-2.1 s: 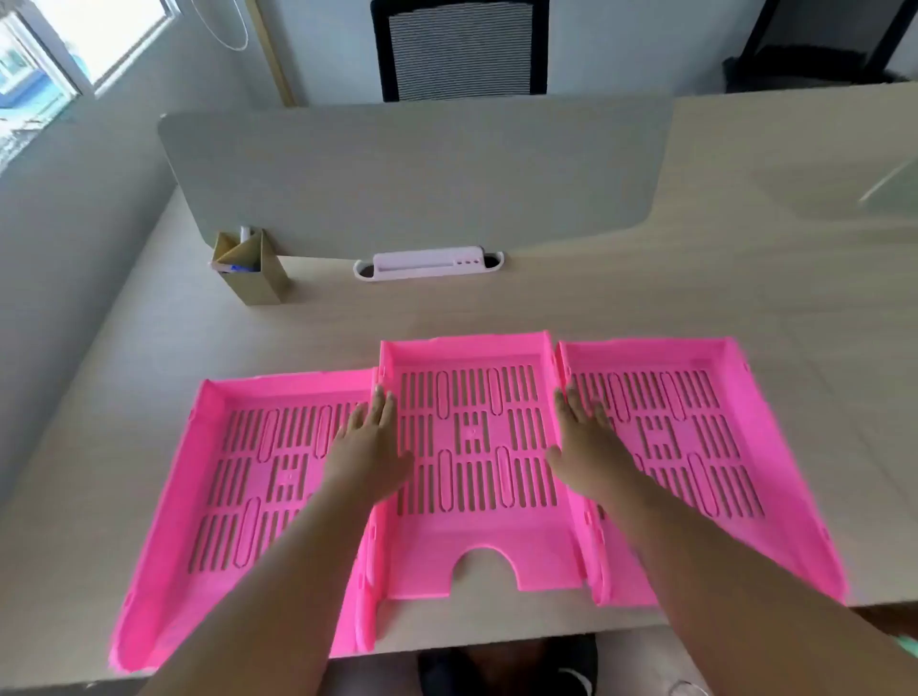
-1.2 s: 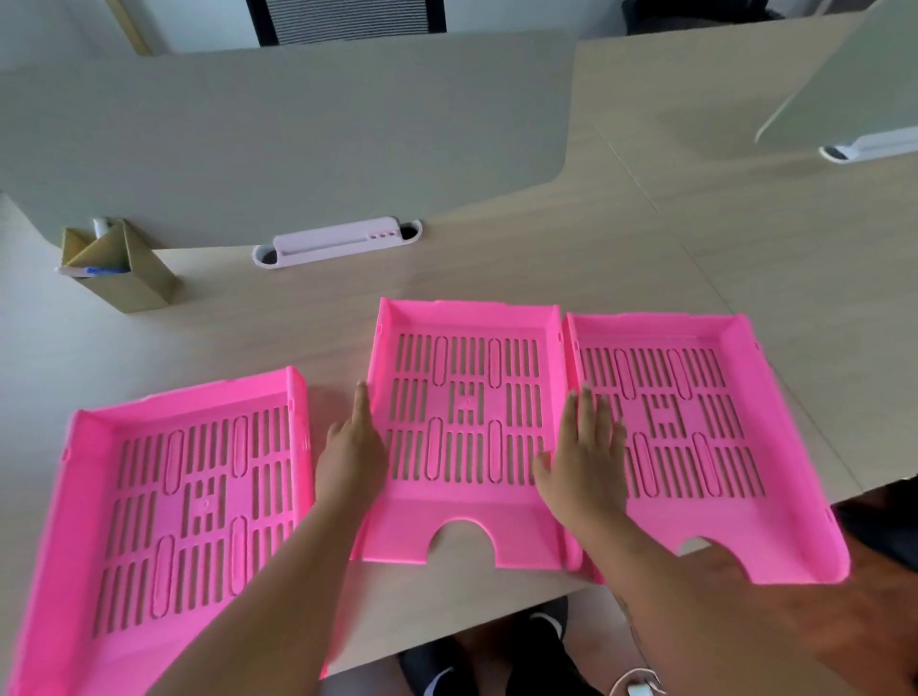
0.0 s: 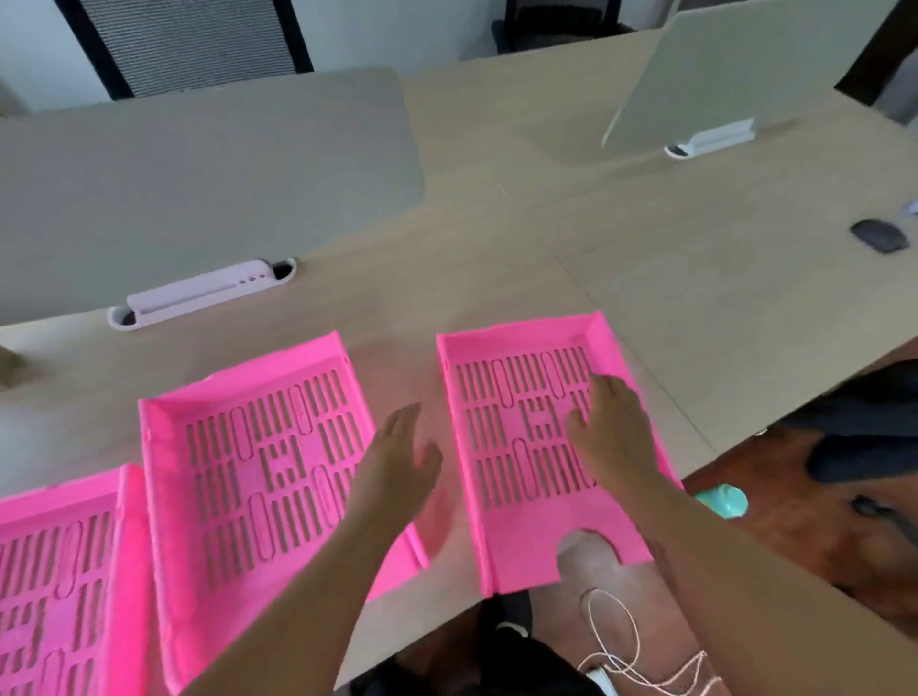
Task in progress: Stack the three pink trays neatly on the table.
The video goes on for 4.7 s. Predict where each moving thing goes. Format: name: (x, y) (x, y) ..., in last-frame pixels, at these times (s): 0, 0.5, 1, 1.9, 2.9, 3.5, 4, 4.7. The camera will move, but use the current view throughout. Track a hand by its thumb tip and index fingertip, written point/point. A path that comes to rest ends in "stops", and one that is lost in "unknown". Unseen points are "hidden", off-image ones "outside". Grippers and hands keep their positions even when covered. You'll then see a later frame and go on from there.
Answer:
pink plastic letter tray: (32, 631) (32, 631) (32, 631) (32, 631) outside (16, 540) (300, 426) (302, 419)
pink plastic letter tray: (545, 439) (525, 384) (269, 467) (273, 461) (312, 452) stops
left hand: (433, 442)/(415, 397) (432, 401)/(429, 388) (118, 538)/(135, 520) (149, 504)/(172, 497) outside outside (130, 538)/(123, 564) (144, 531)/(145, 559)
right hand: (577, 408)/(588, 388) (624, 386)/(628, 381) (375, 424)/(372, 414) (380, 436)/(387, 419) (53, 684)/(89, 582) (95, 497)/(112, 435) (401, 398)/(386, 376) (399, 370)/(382, 351)

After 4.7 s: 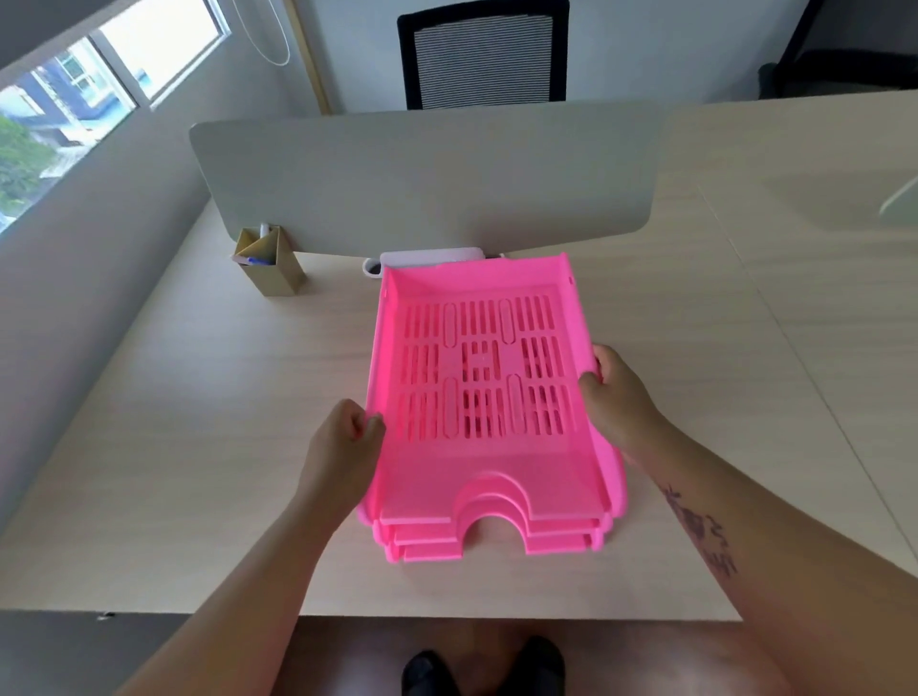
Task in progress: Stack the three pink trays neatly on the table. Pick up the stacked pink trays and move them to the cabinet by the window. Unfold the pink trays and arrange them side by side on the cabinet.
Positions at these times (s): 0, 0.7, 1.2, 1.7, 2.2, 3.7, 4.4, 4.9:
pink plastic letter tray: (483, 385) (479, 374) (477, 368) (454, 337) (154, 353) hidden hidden hidden
pink plastic letter tray: (486, 452) (486, 452) (484, 442) (470, 437) (250, 454) hidden hidden hidden
pink plastic letter tray: (485, 420) (485, 420) (481, 407) (465, 389) (212, 405) hidden hidden hidden
left hand: (367, 417)/(361, 437) (381, 410)/(375, 418) (397, 468)/(409, 469) (345, 411)/(381, 428) outside/(84, 529) unknown
right hand: (588, 369)/(574, 350) (563, 364)/(569, 342) (567, 457)/(559, 457) (557, 393)/(539, 395) (304, 369)/(302, 374) unknown

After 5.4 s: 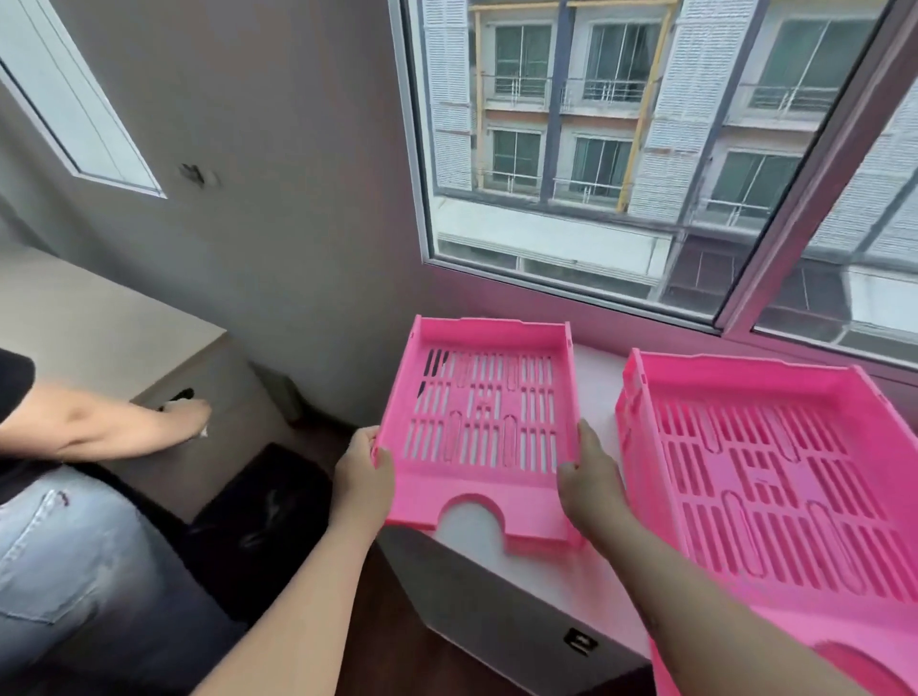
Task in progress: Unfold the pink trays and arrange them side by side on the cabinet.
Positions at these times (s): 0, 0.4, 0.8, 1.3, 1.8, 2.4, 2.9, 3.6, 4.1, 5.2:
pink plastic letter tray: (739, 567) (739, 567) (739, 567) (739, 567) (739, 567) (739, 567) (739, 567) (718, 465) stops
pink plastic letter tray: (775, 502) (775, 502) (771, 507) (729, 451) (917, 514) outside outside outside outside outside
left hand: (377, 451)/(387, 437) (519, 385)/(502, 361) (661, 466)/(637, 445) (629, 389)/(626, 402) (779, 403)/(776, 411) outside (871, 498)/(848, 473) (843, 522)/(804, 468) (846, 490)/(806, 455) (593, 420)/(577, 402)
right hand: (572, 465)/(582, 417) (656, 376)/(647, 368) outside (897, 498)/(880, 462) outside outside outside outside outside (798, 501)/(798, 466)

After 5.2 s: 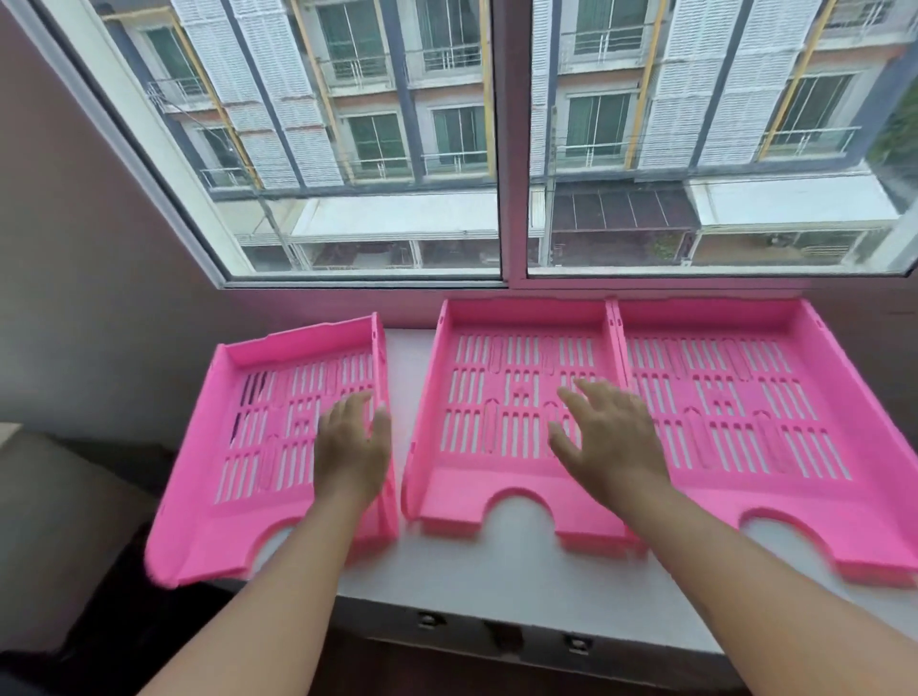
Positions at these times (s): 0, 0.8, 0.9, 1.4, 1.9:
pink plastic letter tray: (297, 436) (341, 402) stops
left hand: (379, 406)/(371, 392) (407, 407)/(418, 381) (405, 399)/(415, 379) (421, 454)/(395, 411) (414, 454)/(396, 412)
right hand: (554, 424)/(562, 389) (494, 434)/(518, 394) (491, 428)/(516, 388) (595, 467)/(641, 415) (611, 473)/(640, 421)

